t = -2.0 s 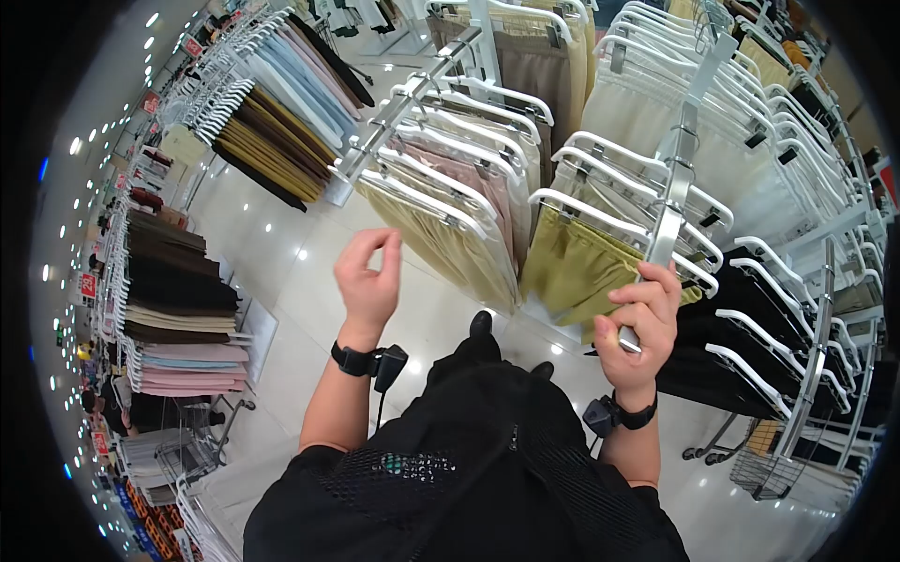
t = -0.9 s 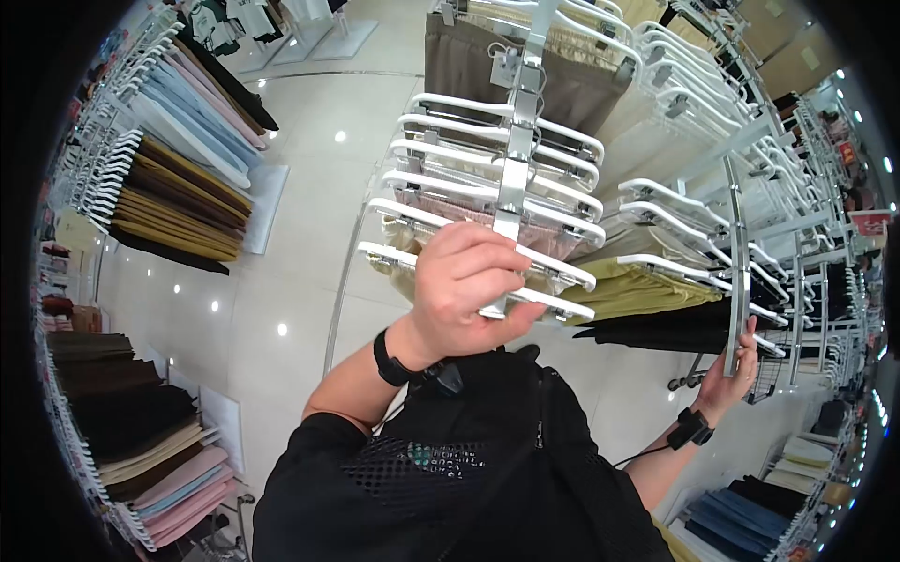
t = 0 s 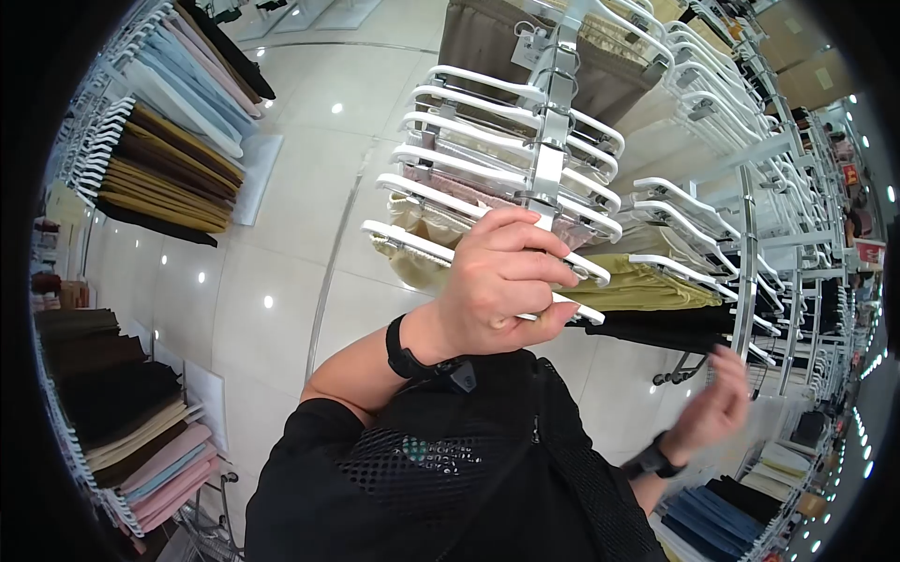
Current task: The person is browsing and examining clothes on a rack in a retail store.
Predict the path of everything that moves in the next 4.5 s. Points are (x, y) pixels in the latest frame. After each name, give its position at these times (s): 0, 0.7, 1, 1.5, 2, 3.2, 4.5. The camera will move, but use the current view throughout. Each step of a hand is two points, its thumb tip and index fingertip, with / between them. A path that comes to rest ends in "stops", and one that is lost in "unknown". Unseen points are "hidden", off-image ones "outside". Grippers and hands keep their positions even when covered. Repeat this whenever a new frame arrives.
khaki-yellow shorts on white hanger: (415, 259) (444, 218) (461, 200) (450, 202) (434, 206) (404, 282) (404, 282)
cream satin shorts on white hanger: (429, 215) (468, 172) (472, 142) (474, 148) (474, 148) (474, 148) (425, 241)
pink shorts on white hanger: (464, 190) (478, 163) (485, 130) stops
pale lavender-white shorts on white hanger: (471, 152) (482, 144) (485, 112) (455, 131) stops
off-white shorts on white hanger: (478, 121) (478, 121) (495, 102) (484, 102) stops
left hand: (562, 305)/(533, 307) (568, 306)/(529, 308) (572, 300)/(540, 306) (573, 308)/(537, 307) (575, 306)/(544, 301) (569, 289)/(558, 278) (566, 286)/(539, 174)
right hand: (721, 375)/(713, 367) (573, 230)/(578, 217) (583, 169)/(586, 160) (574, 178)/(578, 172) (575, 176)/(575, 171) (597, 279)/(598, 259) (580, 283)/(572, 259)

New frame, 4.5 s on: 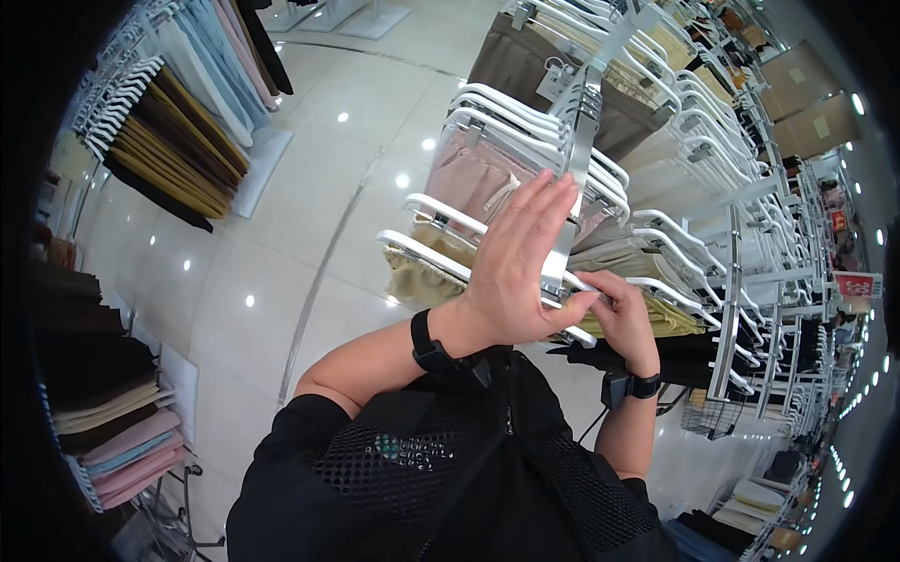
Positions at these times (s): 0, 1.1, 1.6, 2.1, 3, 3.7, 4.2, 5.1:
pink shorts on white hanger: (475, 176) (477, 178) (471, 180) (464, 213) (461, 199) stops
pale lavender-white shorts on white hanger: (509, 142) (509, 142) (509, 142) (509, 142) (509, 142) (485, 159) (485, 168) (487, 170)
left hand: (583, 283)/(574, 183) (573, 284)/(582, 245) (572, 284)/(583, 247) stops
right hand: (583, 293)/(578, 272) (602, 197)/(608, 179) (587, 233)/(588, 220) (591, 266)/(587, 252) (604, 232)/(603, 211) (601, 191)/(606, 176) (592, 217)/(593, 202) (587, 224)/(587, 212)

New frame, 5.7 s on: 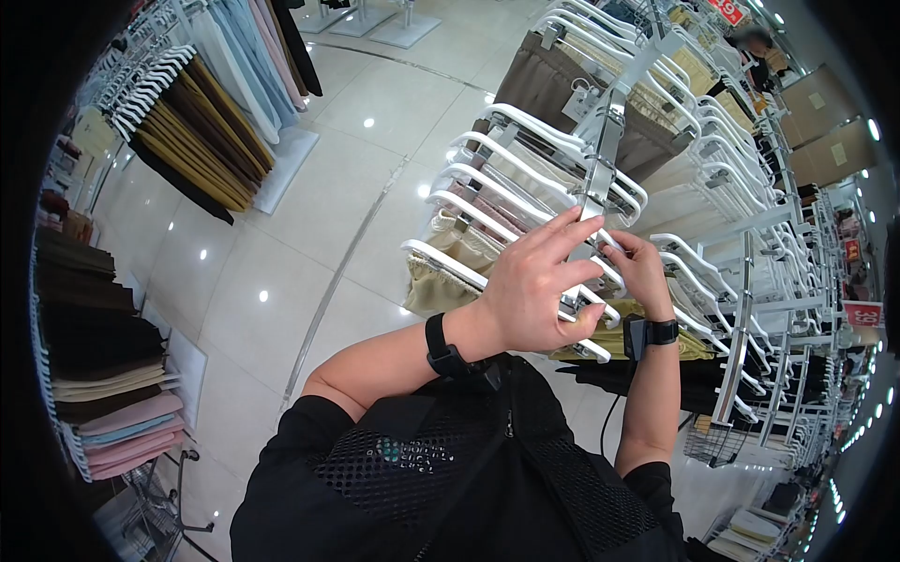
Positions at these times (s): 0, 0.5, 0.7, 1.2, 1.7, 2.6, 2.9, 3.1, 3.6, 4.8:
right hand: (604, 245)/(604, 234) (602, 246)/(602, 235) (602, 246)/(601, 235) (600, 246)/(598, 235) (599, 247)/(597, 236) (597, 248)/(595, 237) (597, 249)/(595, 239) (600, 252)/(597, 241) (606, 251)/(604, 240) (606, 225)/(599, 205)

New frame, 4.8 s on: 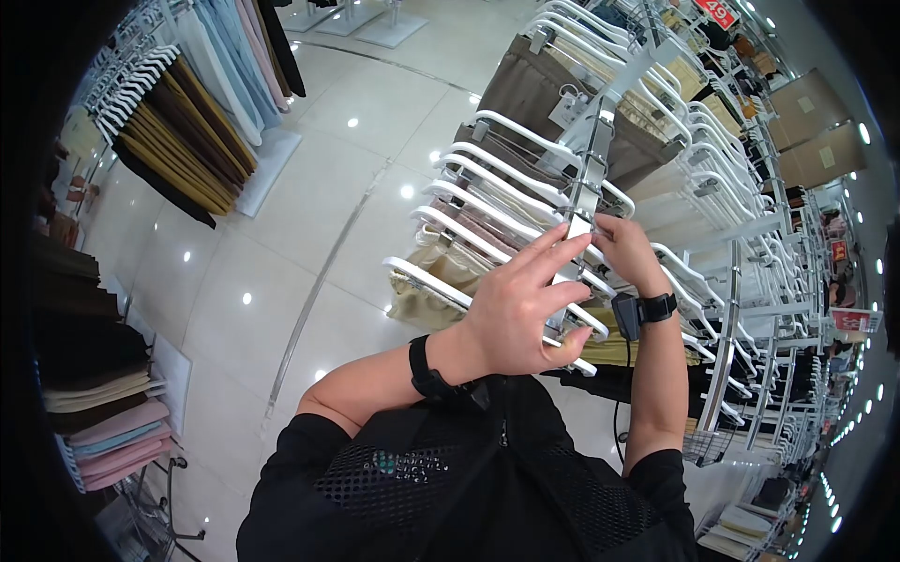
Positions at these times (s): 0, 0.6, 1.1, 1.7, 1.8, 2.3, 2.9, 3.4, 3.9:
right hand: (592, 236)/(585, 215) (612, 190)/(614, 171) (609, 181)/(607, 175) (590, 226)/(586, 215) (589, 227)/(584, 216) (593, 207)/(592, 198) (591, 276)/(589, 256) (593, 249)/(593, 236) (592, 235)/(591, 225)

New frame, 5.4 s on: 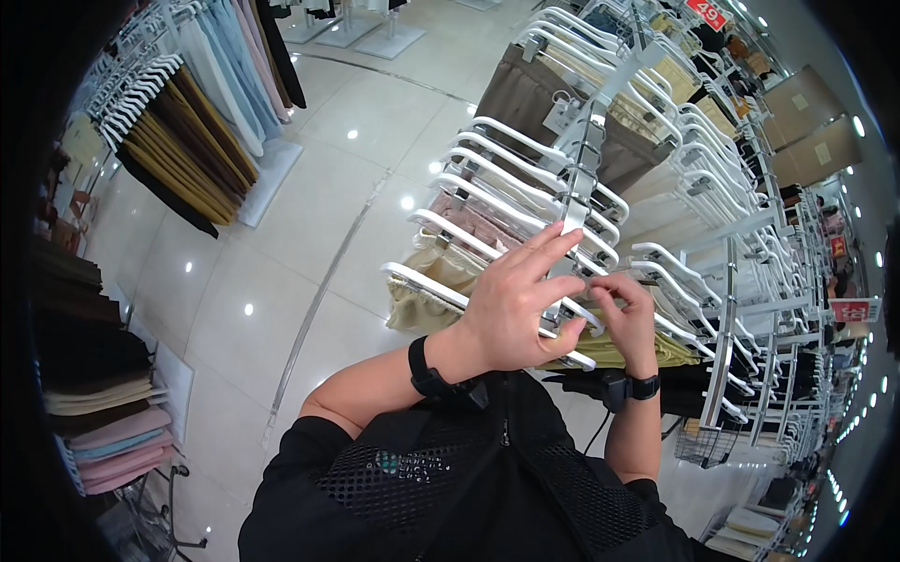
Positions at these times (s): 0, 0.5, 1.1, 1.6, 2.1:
right hand: (594, 287)/(595, 277) (567, 311)/(566, 298) (574, 295)/(574, 286) (575, 315)/(573, 296) (552, 344)/(550, 323)

